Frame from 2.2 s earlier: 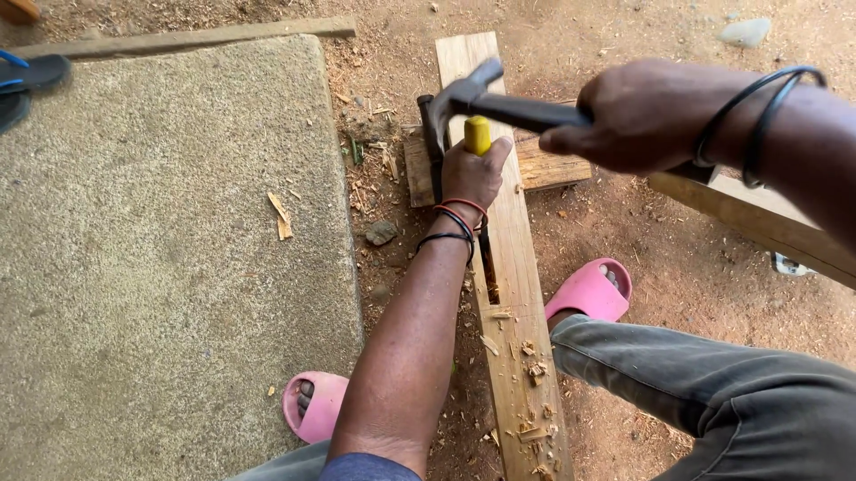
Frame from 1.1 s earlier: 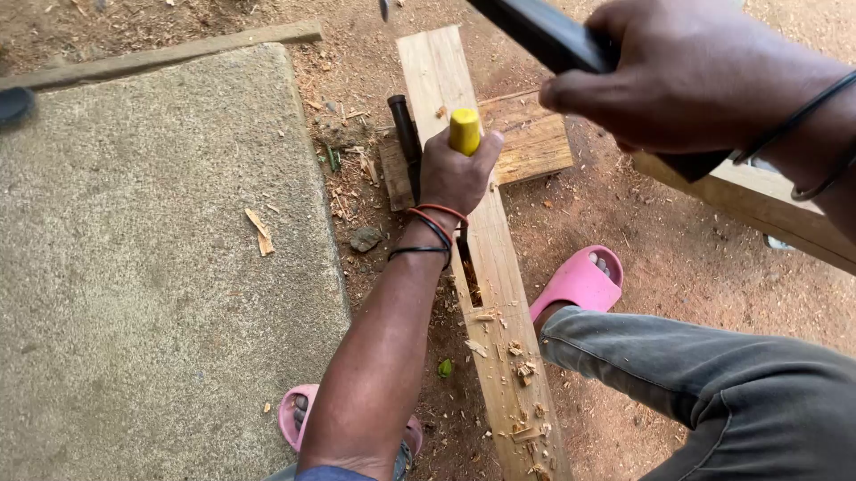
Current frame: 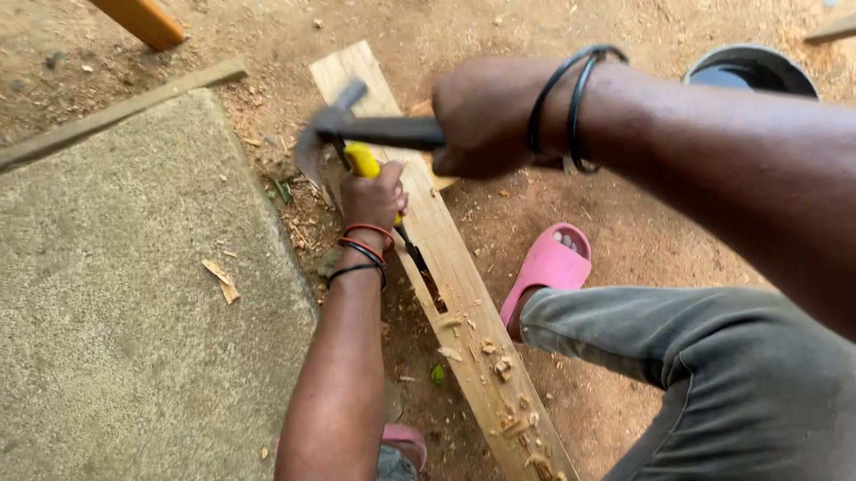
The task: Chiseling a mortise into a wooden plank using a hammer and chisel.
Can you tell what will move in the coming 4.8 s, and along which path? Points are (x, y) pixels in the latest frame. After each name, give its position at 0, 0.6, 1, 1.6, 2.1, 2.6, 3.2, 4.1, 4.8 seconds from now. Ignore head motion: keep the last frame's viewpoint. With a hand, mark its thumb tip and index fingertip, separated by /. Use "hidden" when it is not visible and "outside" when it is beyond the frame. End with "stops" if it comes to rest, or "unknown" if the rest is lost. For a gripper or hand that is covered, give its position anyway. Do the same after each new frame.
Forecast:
claw hammer with dark handle: (388, 131) (384, 79) (396, 160) (411, 148) (414, 181) (490, 129) (502, 133) (486, 136) (403, 68)
yellow-handled chisel: (383, 195) (390, 208) (394, 214) (398, 216) (404, 229) (399, 238) (387, 245) (383, 190) (393, 209)
left hand: (401, 159)/(396, 173) (405, 176)/(400, 181) (408, 182)/(404, 188) (410, 190)/(410, 198) (414, 193)/(414, 206) (420, 209)/(414, 224) (418, 210)/(407, 229) (397, 162)/(399, 177) (403, 177)/(406, 190)
right hand: (448, 160)/(484, 142) (459, 114)/(480, 114) (475, 172)/(490, 173) (477, 148)/(495, 137) (492, 200)/(496, 198) (531, 200)/(548, 181) (539, 200)/(541, 169) (526, 204)/(548, 182) (450, 137)/(471, 113)

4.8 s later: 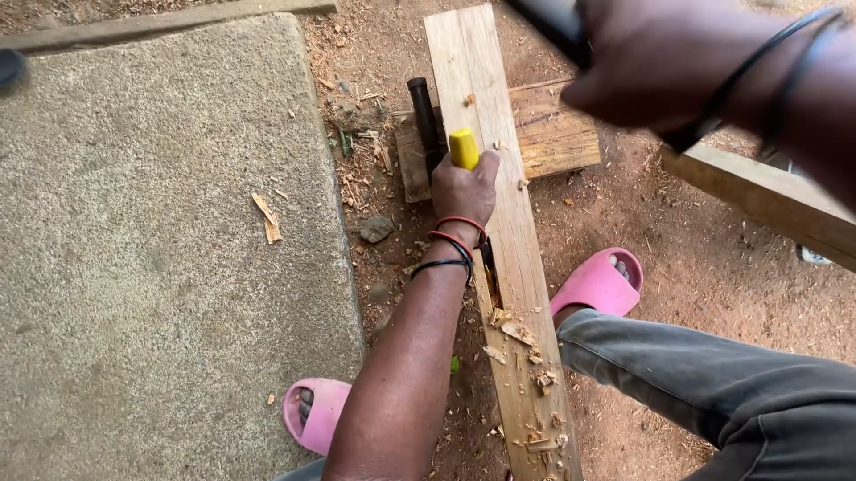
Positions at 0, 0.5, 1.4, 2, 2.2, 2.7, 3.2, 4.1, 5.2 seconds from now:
claw hammer with dark handle: (555, 24) (578, 1) (621, 222) (747, 188) (732, 194) (718, 198) (709, 202) (694, 209) (673, 176)
yellow-handled chisel: (469, 180) (473, 184) (469, 241) (449, 255) (417, 265) (478, 361) (467, 216) (482, 225) (487, 230)
left hand: (492, 148)/(487, 163) (494, 157)/(486, 172) (503, 213)/(495, 230) (474, 265)/(504, 223) (463, 281)/(514, 240) (514, 385)/(519, 357) (498, 181)/(481, 181) (517, 197)/(500, 201) (519, 213)/(502, 214)
right hand: (583, 116)/(612, 94) (585, 68)/(607, 71) (670, 303)/(691, 282) (707, 285)/(721, 266) (705, 286)/(721, 272) (711, 303)/(738, 280) (704, 301)/(747, 292) (697, 305)/(742, 299) (698, 289)/(745, 262)

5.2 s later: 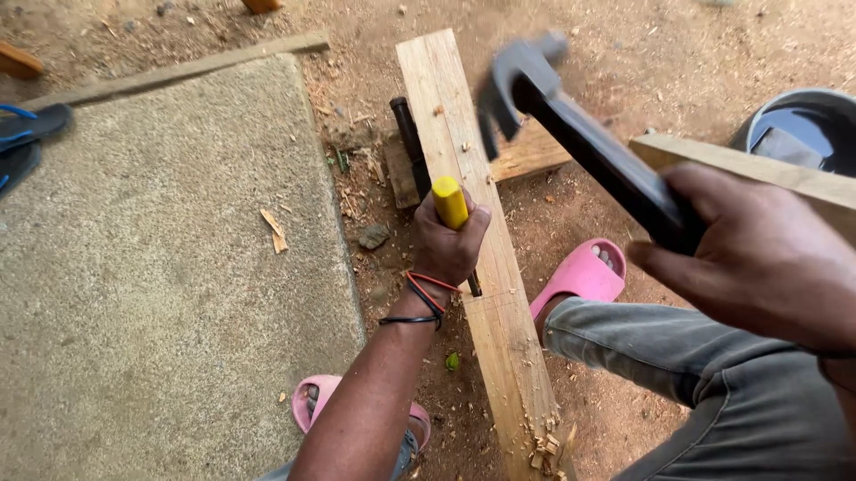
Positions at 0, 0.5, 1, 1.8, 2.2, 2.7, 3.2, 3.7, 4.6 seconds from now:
claw hammer with dark handle: (602, 160) (525, 234) (519, 279) (640, 304) (654, 301) (641, 303) (630, 306) (624, 308) (618, 310)
yellow-handled chisel: (457, 227) (469, 254) (466, 272) (474, 305) (496, 322) (481, 395) (481, 338) (483, 347) (429, 338)
left hand: (484, 210)/(469, 212) (491, 239)/(479, 226) (501, 255)/(494, 250) (516, 302)/(496, 309) (507, 300)/(490, 311) (494, 446)/(492, 434) (519, 359)/(500, 352) (488, 372)/(493, 366) (452, 366)/(509, 359)
right hand: (636, 257)/(676, 229) (597, 278)/(610, 252) (596, 321)/(604, 298) (622, 374)/(651, 362) (630, 371)/(656, 365) (624, 377)/(646, 364) (616, 375)/(640, 360) (612, 375)/(635, 352) (620, 389)/(642, 369)

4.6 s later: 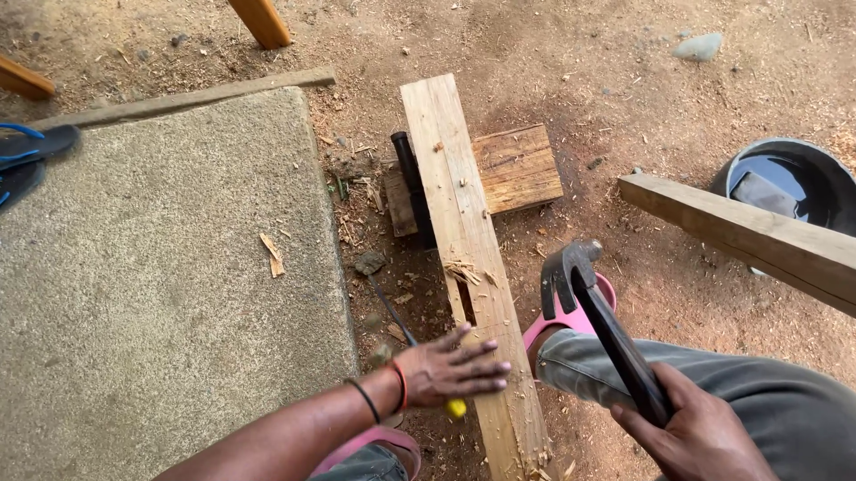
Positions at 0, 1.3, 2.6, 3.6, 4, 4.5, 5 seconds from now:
claw hammer with dark handle: (609, 331) (635, 346) (544, 321) (626, 315) (614, 311) (624, 296) (539, 221)
yellow-handled chisel: (425, 358) (449, 248) (468, 310) (469, 304) (494, 367) (478, 361) (477, 333)
left hand: (447, 387)/(504, 380) (481, 237)/(464, 245) (505, 302)/(501, 285) (508, 302)/(487, 311) (533, 379)/(514, 377) (514, 403)/(492, 389) (510, 367)/(496, 349)
right hand: (612, 409)/(633, 389) (645, 419)/(666, 395) (620, 400)/(627, 362) (620, 387)/(649, 358) (614, 387)/(640, 361) (614, 379)/(643, 358) (552, 253)/(559, 263)

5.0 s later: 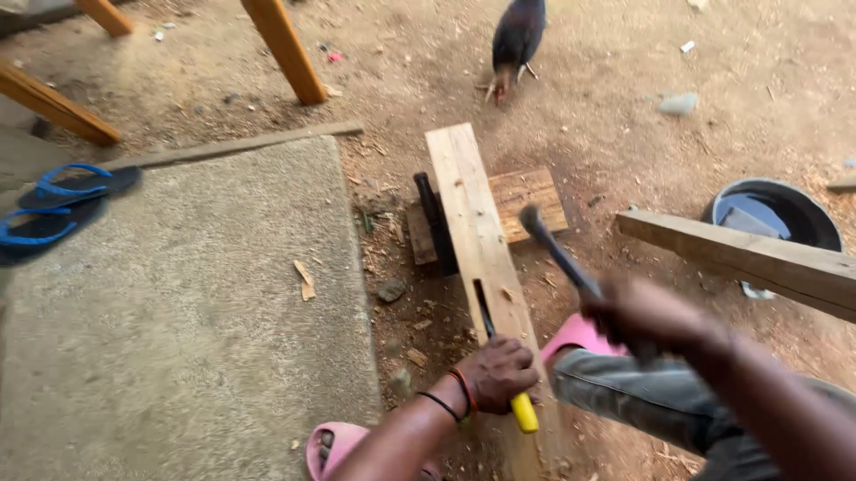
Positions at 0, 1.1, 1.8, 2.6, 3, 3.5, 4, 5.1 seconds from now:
claw hammer with dark handle: (568, 265) (591, 274) (678, 329) (592, 463) (567, 442) (566, 470) outside (575, 448)
yellow-handled chisel: (507, 371) (508, 396) (515, 400) (503, 375) (503, 372) (493, 382) (505, 394) (503, 382)
left hand: (540, 408)/(527, 388) (530, 429)/(527, 423) (521, 423)/(539, 416) (508, 393)/(518, 394) (514, 389)/(515, 391) (507, 398)/(504, 397) (503, 419)/(520, 415) (502, 409)/(518, 404)
right hand: (582, 295)/(588, 305) (602, 316)/(619, 311) (672, 385)/(687, 382) (638, 451)/(624, 428) (615, 440)/(608, 421) (609, 464)/(602, 445) (612, 480)/(605, 456) (615, 442)/(603, 421)

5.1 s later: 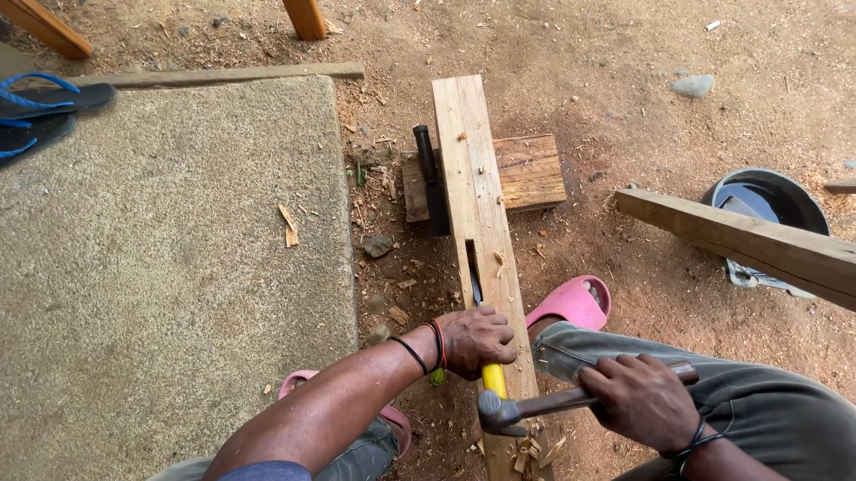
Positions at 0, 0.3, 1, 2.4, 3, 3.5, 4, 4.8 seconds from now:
claw hammer with dark handle: (551, 402) (546, 396) (551, 419) (556, 407) (555, 399) (555, 393) (555, 409) (721, 302)
yellow-handled chisel: (486, 339) (484, 334) (495, 332) (487, 345) (483, 337) (485, 338) (426, 253) (521, 165)
left hand: (483, 365)/(499, 361) (481, 360)/(495, 355) (516, 360)/(509, 355) (501, 360)/(512, 354) (496, 353)/(504, 348) (497, 348)/(501, 347) (455, 252)/(450, 240) (530, 145)/(508, 113)
right hand: (590, 398)/(581, 378) (587, 395)/(580, 376) (590, 411)/(580, 388) (597, 399)/(600, 383) (593, 393)/(595, 381) (598, 385)/(599, 373) (594, 401)/(598, 384) (678, 349)/(691, 342)

